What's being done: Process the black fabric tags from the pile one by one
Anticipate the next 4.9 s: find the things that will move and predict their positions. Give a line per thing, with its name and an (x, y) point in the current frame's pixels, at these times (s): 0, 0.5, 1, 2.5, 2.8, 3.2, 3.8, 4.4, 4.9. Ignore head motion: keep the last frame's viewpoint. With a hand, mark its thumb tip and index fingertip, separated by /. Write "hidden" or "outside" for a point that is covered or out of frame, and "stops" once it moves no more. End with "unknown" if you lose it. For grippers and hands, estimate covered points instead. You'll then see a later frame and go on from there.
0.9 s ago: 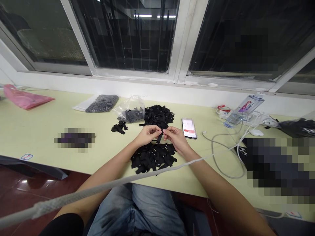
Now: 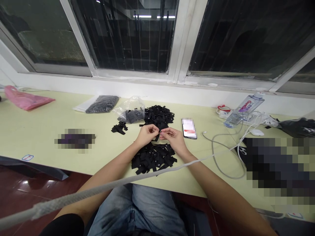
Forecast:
black fabric tag: (158, 136) (160, 138) (160, 137) (161, 135) (161, 135) (159, 133) (160, 111) hidden hidden
black fabric tag: hidden hidden hidden hidden hidden hidden hidden (155, 138) (160, 131)
left hand: (159, 131)/(159, 132) (161, 133)/(161, 135) (162, 131)/(160, 135) (164, 133)/(163, 131) (162, 131)/(163, 131) (160, 129)/(160, 128) (162, 111)/(163, 111) (159, 130)/(160, 130) (159, 132)/(160, 136)
right hand: (161, 133)/(162, 132) (161, 132)/(163, 131) (162, 133)/(162, 130) (165, 131)/(164, 129) (164, 132)/(163, 130) (167, 130)/(162, 128) (157, 141)/(154, 145) (160, 136)/(159, 134) (164, 131)/(164, 131)

